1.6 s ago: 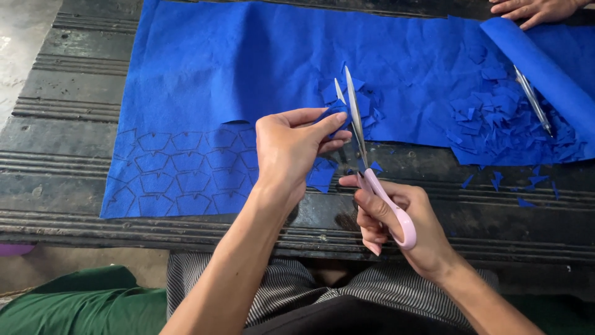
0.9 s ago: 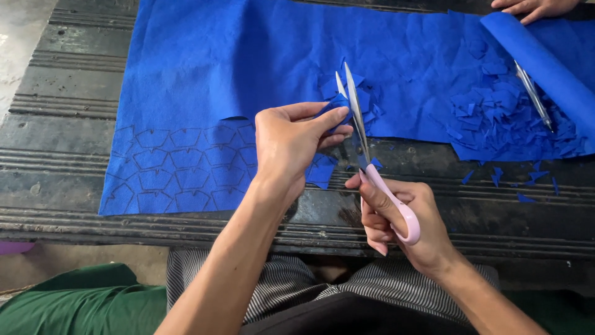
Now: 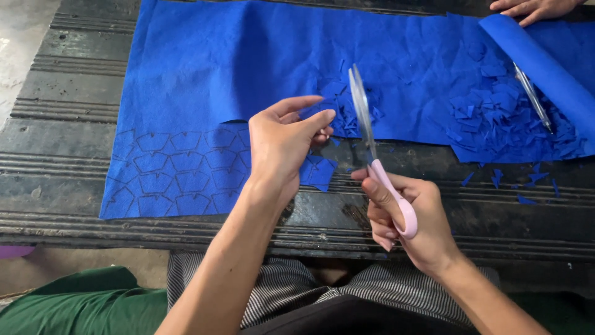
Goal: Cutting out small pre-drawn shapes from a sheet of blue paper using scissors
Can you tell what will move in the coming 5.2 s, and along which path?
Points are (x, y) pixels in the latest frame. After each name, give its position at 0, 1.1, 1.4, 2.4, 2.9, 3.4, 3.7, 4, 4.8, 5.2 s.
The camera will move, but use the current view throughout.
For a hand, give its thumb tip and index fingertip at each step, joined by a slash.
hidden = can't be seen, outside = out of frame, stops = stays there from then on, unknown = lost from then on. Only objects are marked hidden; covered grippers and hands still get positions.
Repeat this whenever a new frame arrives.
pink-handled scissors: (369, 149) (361, 156) (359, 157) (362, 156) (360, 157) (360, 159) (359, 160) (368, 153) (359, 156) (359, 157)
small blue pentagon cutout: (321, 110) (329, 101) (328, 103) (330, 100) (331, 98) (328, 96) (327, 96) (325, 96) (336, 103) (335, 105)
left hand: (334, 112)/(326, 99) (337, 103)/(324, 107) (338, 105)/(327, 119) (341, 104)/(333, 113) (340, 99)/(328, 121) (338, 99)/(337, 111) (337, 99)/(331, 113) (328, 97)/(321, 100) (340, 103)/(338, 110) (341, 105)/(336, 112)
right hand: (366, 182)/(351, 181) (364, 195)/(339, 185) (361, 194)/(336, 183) (364, 195)/(343, 190) (364, 197)/(346, 194) (363, 199)/(347, 197) (360, 201)/(348, 198) (376, 190)/(346, 184) (364, 195)/(337, 184) (367, 195)/(338, 185)

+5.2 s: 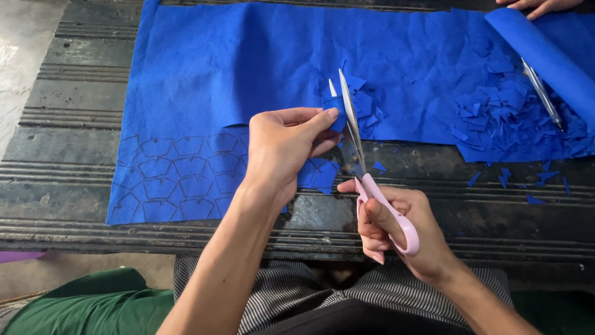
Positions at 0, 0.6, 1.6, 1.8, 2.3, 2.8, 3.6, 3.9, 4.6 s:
pink-handled scissors: (358, 161) (359, 160) (356, 160) (355, 161) (368, 152) (353, 160) (357, 154) stops
small blue pentagon cutout: (333, 109) (335, 108) (332, 108) (331, 110) (320, 106) (325, 96) (337, 106) stops
left hand: (338, 109)/(335, 115) (338, 108)/(335, 115) (336, 109)/(336, 114) (334, 111)/(334, 118) (320, 106)/(320, 110) (321, 98)/(317, 97) (339, 110)/(333, 110) stops
right hand: (366, 201)/(338, 189) (364, 197)/(341, 196) (359, 199)/(344, 199) (356, 199)/(344, 200) (372, 188)/(348, 183) (360, 203)/(332, 190) (366, 194)/(333, 185) (365, 192)/(335, 186) (362, 193)/(340, 191)

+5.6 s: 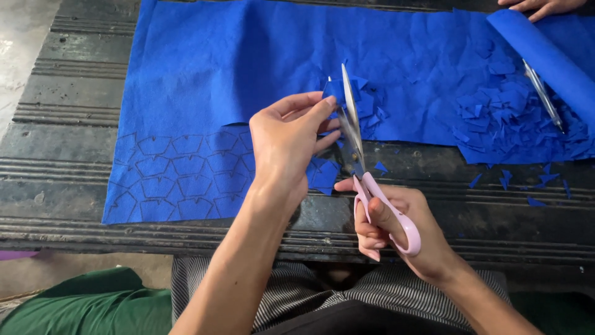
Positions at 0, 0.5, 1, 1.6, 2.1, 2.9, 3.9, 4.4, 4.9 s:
pink-handled scissors: (358, 159) (359, 156) (360, 156) (361, 156) (361, 157) (397, 79) (388, 79) (398, 71) (404, 80)
small blue pentagon cutout: (333, 92) (340, 104) (343, 104) (343, 104) (342, 104) (352, 109) (345, 110) (352, 106) (341, 115)
left hand: (333, 98)/(329, 100) (341, 108)/(338, 109) (343, 111)/(340, 110) (345, 110)/(342, 110) (345, 109)/(340, 110) (343, 116)/(340, 112) (331, 108)/(334, 115) (343, 105)/(346, 114) (353, 113)/(346, 119)
right hand: (370, 202)/(334, 190) (369, 199)/(335, 185) (369, 199)/(336, 185) (370, 197)/(339, 189) (367, 194)/(341, 189) (355, 125)/(367, 98) (348, 129)/(357, 99) (353, 123)/(370, 91) (365, 124)/(373, 102)

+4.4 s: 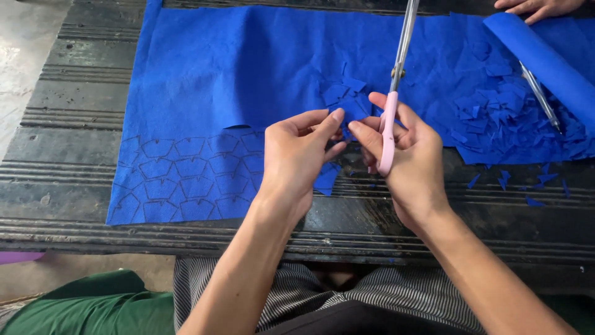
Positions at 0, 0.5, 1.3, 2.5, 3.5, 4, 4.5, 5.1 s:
pink-handled scissors: (396, 76) (402, 84) (357, 149) (360, 150) (361, 152) (360, 157) (369, 156) (380, 150)
small blue pentagon cutout: (351, 111) (340, 119) (331, 99) (334, 99) (334, 101) (333, 104) (324, 113) (335, 84)
left hand: (342, 110)/(346, 118) (352, 117)/(345, 123) (343, 103)/(322, 107) (345, 102)/(325, 105) (346, 107)/(326, 109) (346, 111)/(327, 114) (328, 115)/(328, 121) (295, 129)/(305, 119)
right hand: (352, 127)/(369, 96) (364, 127)/(372, 106) (355, 186)/(331, 170) (370, 185)/(337, 185) (371, 188)/(341, 190) (364, 194)/(344, 196) (367, 193)/(350, 191) (372, 184)/(360, 182)

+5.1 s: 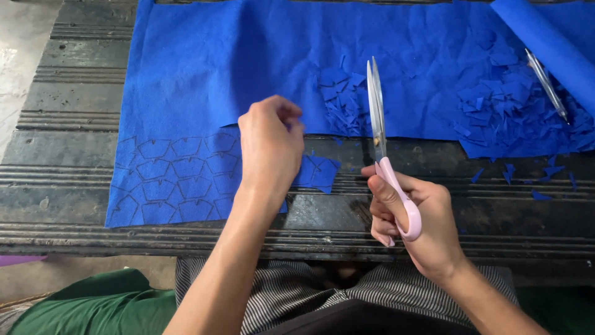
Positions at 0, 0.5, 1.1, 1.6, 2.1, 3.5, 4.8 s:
pink-handled scissors: (379, 144) (369, 145) (410, 97) (404, 106) (367, 145) (371, 144) (370, 148)
blue strip with drawn shapes: (312, 174) (314, 172) (341, 139) (322, 100) (329, 84) (339, 90) (338, 93)
left hand: (292, 125)/(302, 114) (310, 172)/(303, 158) (367, 132)/(351, 114) (335, 99)/(327, 98) (343, 84)/(333, 86) (354, 93)/(344, 100) (352, 97)/(348, 96)
right hand: (371, 181)/(359, 178) (356, 183)/(351, 181) (368, 149)/(382, 121) (379, 147)/(373, 141) (375, 190)/(345, 178) (378, 184)/(345, 174) (372, 188)/(353, 186)

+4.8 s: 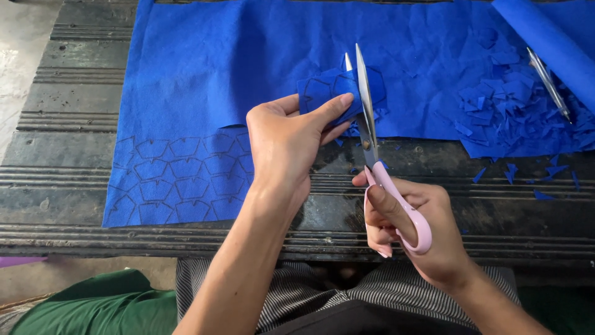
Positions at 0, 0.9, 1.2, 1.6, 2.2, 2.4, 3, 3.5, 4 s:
pink-handled scissors: (369, 149) (354, 162) (347, 175) (369, 151) (371, 149) (373, 147) (373, 139) (372, 143) (368, 140)
blue strip with drawn shapes: (337, 94) (314, 125) (300, 136) (289, 130) (272, 121) hidden hidden hidden hidden
small blue piece with pentagon outline: hidden hidden (339, 130) (339, 130) (332, 130) (325, 101) (331, 67) (335, 80) (336, 78)
left hand: (351, 97)/(347, 97) (338, 122)/(326, 128) (319, 141)/(304, 147) (308, 126)/(283, 107) (337, 127)/(333, 127) (325, 96)/(315, 103) (341, 72)/(318, 75) (332, 88)/(333, 87) (335, 77)/(330, 80)
right hand: (371, 189)/(352, 187) (350, 194)/(372, 220) (344, 204)/(374, 230) (362, 180)/(365, 198) (362, 182)/(358, 194) (366, 180)/(360, 189) (372, 180)/(346, 172) (370, 184)/(348, 172) (370, 178)/(344, 173)

